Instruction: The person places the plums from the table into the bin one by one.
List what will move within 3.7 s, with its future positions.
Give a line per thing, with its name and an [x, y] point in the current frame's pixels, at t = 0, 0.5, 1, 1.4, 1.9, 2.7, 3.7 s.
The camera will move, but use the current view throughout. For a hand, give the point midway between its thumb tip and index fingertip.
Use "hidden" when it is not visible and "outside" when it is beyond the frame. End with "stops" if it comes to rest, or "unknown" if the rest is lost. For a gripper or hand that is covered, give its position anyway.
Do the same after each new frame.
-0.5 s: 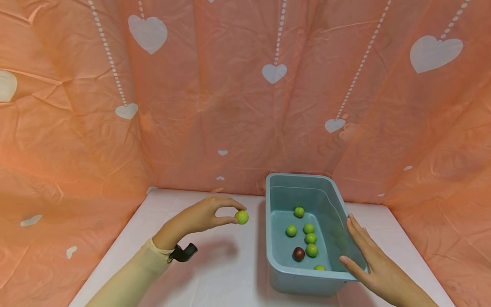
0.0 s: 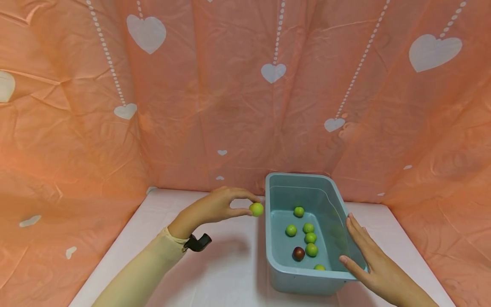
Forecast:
green plum: [257, 209] [279, 209] [292, 212] [299, 215] [307, 221] [310, 225] [299, 241]
left hand: [254, 211] [275, 210] [290, 214] [297, 217] [306, 221] [309, 227] [308, 227]

